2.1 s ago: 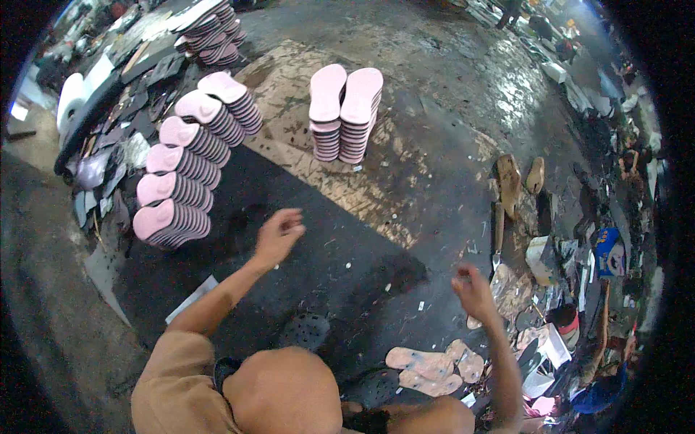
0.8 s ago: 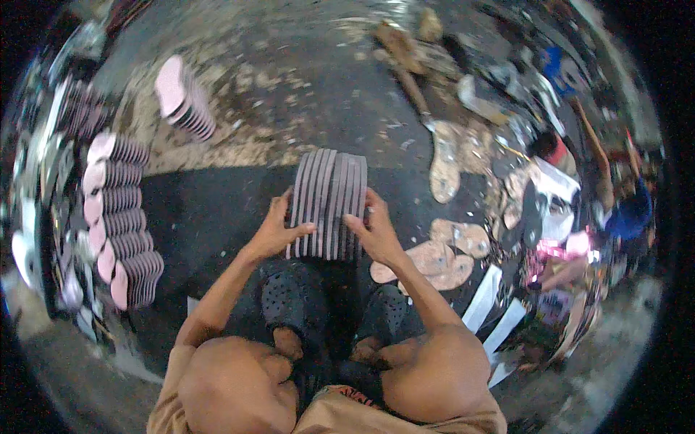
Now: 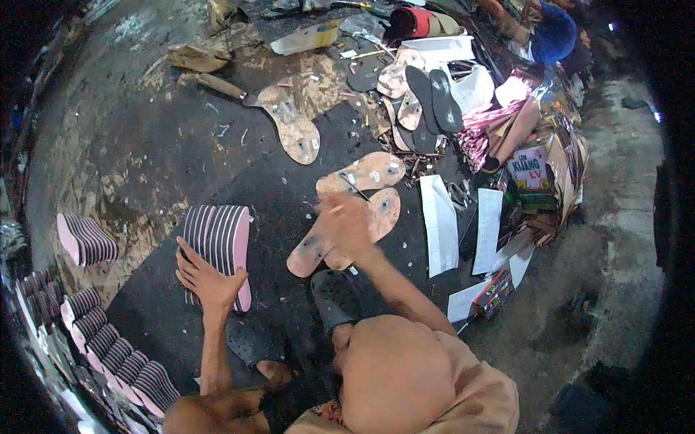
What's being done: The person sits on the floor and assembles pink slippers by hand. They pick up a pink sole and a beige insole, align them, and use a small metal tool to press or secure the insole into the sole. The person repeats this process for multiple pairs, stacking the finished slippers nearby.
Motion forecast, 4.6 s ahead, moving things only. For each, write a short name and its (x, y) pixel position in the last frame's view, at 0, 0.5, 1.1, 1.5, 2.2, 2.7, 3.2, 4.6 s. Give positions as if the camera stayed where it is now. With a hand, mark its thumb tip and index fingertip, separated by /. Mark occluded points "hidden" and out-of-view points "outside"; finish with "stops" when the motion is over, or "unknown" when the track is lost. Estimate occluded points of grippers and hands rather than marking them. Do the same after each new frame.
stack of pink soles: (217, 247) (199, 268) (234, 258) (234, 256) (234, 256) (234, 263) stops
beige insole template: (376, 219) (376, 219) (367, 230) (393, 232) (403, 236) stops
beige insole template: (409, 110) (409, 110) (409, 110) (409, 110) (409, 110) (415, 110) hidden (429, 71)
left hand: (239, 261)/(175, 235) (187, 274)/(195, 247) (230, 267)/(235, 223) (151, 243)/(152, 222) (168, 286)/(167, 277) (192, 284)/(187, 268) (188, 277)/(188, 265) (188, 284)/(187, 272)
right hand: (316, 217)/(319, 202) (371, 158)/(370, 151) (386, 223)/(404, 188) (417, 196)/(418, 184) (417, 114)/(426, 113) (411, 85)/(424, 88) (423, 122)/(429, 123) (424, 143)/(428, 137)

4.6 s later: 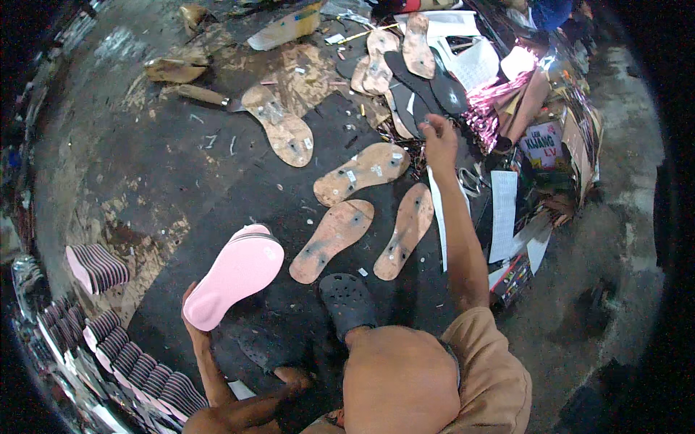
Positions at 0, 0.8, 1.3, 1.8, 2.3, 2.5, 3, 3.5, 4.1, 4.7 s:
beige insole template with blue smudges: (278, 127) (278, 127) (278, 127) (278, 127) (278, 127) (278, 127) (278, 127) (278, 127) (278, 120) (370, 83)
beige insole template: (331, 240) (327, 236) (365, 110) (137, 222) (132, 254) (136, 240) (124, 273) (132, 266) (140, 206) (466, 112)
cracked beige insole template: (379, 61) (379, 61) (379, 61) (379, 61) (379, 61) (379, 61) (428, 109) (411, 103) (343, 195) (347, 184)
left hand: (196, 298)/(194, 285) (210, 301)/(199, 285) (115, 289)/(89, 276) (144, 267)/(119, 237) (151, 289)/(128, 267) (157, 278)/(135, 255) (149, 303)/(130, 288) (153, 295)/(130, 278) (148, 245)/(125, 222) (160, 213)/(139, 179)
right hand: (423, 124)/(427, 117) (357, 220)/(371, 195) (418, 137)/(410, 138) (385, 105)/(392, 103) (405, 95)/(413, 94) (389, 103)/(394, 102) (443, 100)/(447, 104) (433, 109)/(428, 110) (292, 146)/(311, 126) (343, 213)/(329, 182)

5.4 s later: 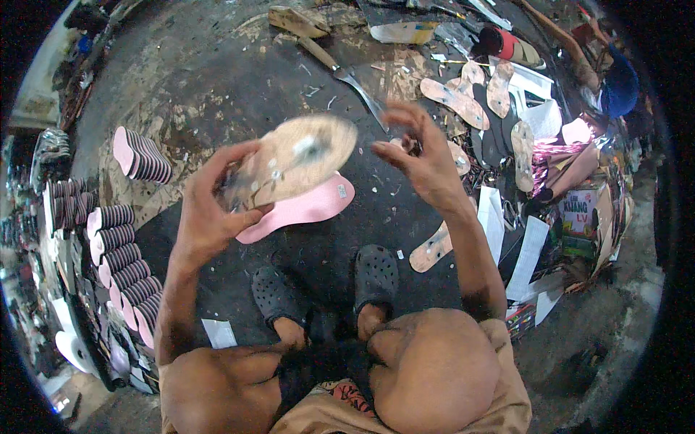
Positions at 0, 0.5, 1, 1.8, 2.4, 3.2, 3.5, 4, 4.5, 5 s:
beige insole template with blue smudges: (456, 103) (456, 103) (456, 103) (456, 103) (448, 104) (303, 163) (278, 188) (293, 206) (298, 204) (299, 202)
cracked beige insole template: (288, 163) (293, 206) (297, 202) (367, 159) (471, 82) stops
thin metal marking tool: hidden hidden hidden hidden hidden (391, 144) (375, 157) (392, 182) (365, 195) (364, 182)
left hand: (272, 212)/(253, 143) (262, 241)/(257, 205) (271, 233)/(255, 186) (241, 194)/(214, 157) (197, 195)/(188, 179) (269, 196)/(264, 134) (254, 220)/(249, 182) (263, 240)/(259, 208) (267, 237)/(264, 206) (275, 239)/(273, 214)
right hand: (382, 138)/(385, 116) (350, 200)/(359, 187) (356, 198)/(359, 187) (418, 167)/(409, 171) (473, 125)/(492, 124) (385, 144)/(372, 139) (379, 156)/(366, 155) (407, 186)/(395, 184) (355, 197)/(359, 188) (355, 182)/(354, 177)

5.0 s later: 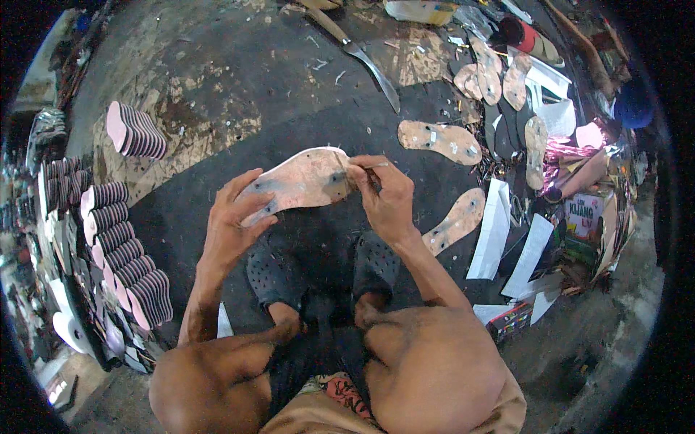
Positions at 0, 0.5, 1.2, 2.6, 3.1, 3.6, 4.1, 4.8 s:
beige insole template with blue smudges: (295, 183) (298, 183) (287, 177) (289, 167) (298, 184) (298, 184) (297, 176) (298, 183)
thin metal marking tool: (367, 166) (280, 172) (392, 166) (320, 189) (374, 170) (346, 171) (297, 200) (365, 169)
left hand: (270, 223)/(268, 197) (271, 220)/(249, 167) (257, 212)/(240, 164) (260, 198)/(242, 155) (270, 217)/(262, 172) (274, 218)/(259, 162) (264, 208)/(251, 161) (271, 217)/(263, 170)
right hand: (357, 166)/(357, 161) (270, 182)/(274, 171) (390, 158)/(387, 162) (300, 186)/(309, 182) (371, 163)/(370, 166) (328, 172)/(334, 168) (284, 197)/(290, 194) (363, 163)/(365, 165)

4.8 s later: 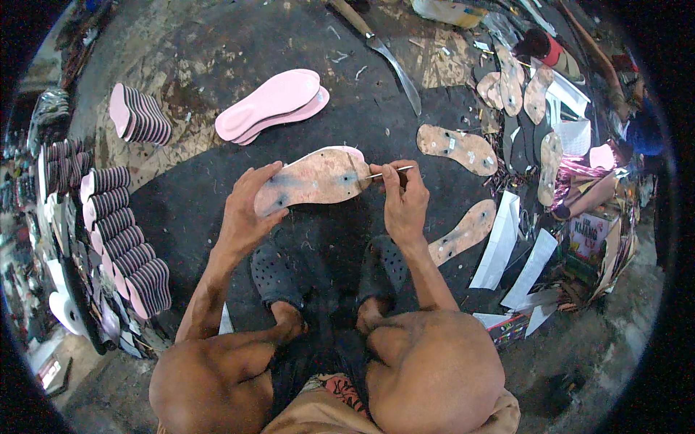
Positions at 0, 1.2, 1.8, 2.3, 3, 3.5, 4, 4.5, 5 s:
beige insole template with blue smudges: (314, 180) (302, 165) (310, 179) (319, 177) (310, 178) (313, 178) (323, 173) (280, 105) (315, 179)
thin metal marking tool: (387, 173) (418, 170) (362, 177) (302, 193) (400, 154) (373, 150) (285, 172) (382, 147) (375, 155)
pink sole: hidden hidden hidden hidden hidden hidden hidden (283, 84) (271, 105)
left hand: (284, 214)/(279, 165) (272, 195)/(260, 147) (287, 210)/(279, 161) (286, 209)/(280, 161) (275, 198)/(281, 169) (285, 212)/(289, 181) (284, 208)/(276, 155) (254, 144)/(250, 99) (285, 211)/(286, 167)
right hand: (386, 167)/(386, 168) (416, 161)/(410, 164) (358, 172)/(364, 171) (293, 197)/(299, 191) (403, 147)/(401, 151) (374, 145)/(378, 148) (285, 172)/(288, 167) (375, 146)/(372, 147) (374, 148)/(376, 151)

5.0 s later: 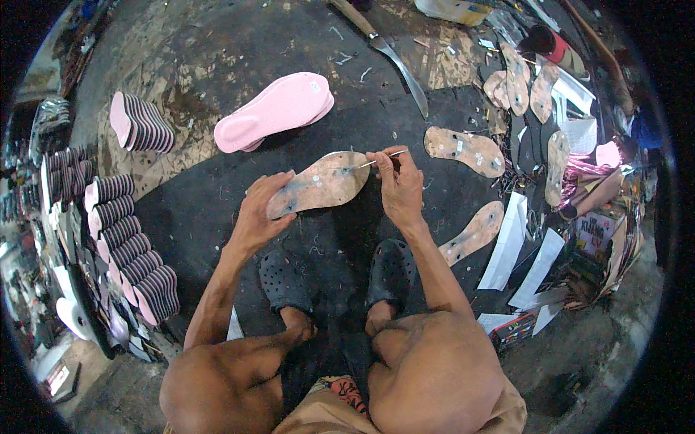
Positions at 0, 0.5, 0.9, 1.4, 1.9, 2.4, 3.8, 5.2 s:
beige insole template with blue smudges: (319, 184) (324, 182) (312, 166) (316, 185) stops
thin metal marking tool: (380, 158) (308, 172) (334, 195) (389, 160) (379, 159) (315, 182) (349, 166) (373, 160)
left hand: (291, 217)/(290, 174) (291, 214)/(287, 163) (278, 193)/(272, 151) (286, 217)/(287, 177) (293, 215)/(293, 170) (291, 212)/(287, 165) (291, 216)/(288, 174) (292, 215)/(292, 176)
right hand: (378, 152)/(381, 154) (298, 174)/(303, 167) (316, 191)/(320, 188) (388, 155)/(387, 156) (362, 162)/(368, 159) (295, 194)/(301, 189) (324, 172)/(330, 164) (368, 158)/(371, 160)

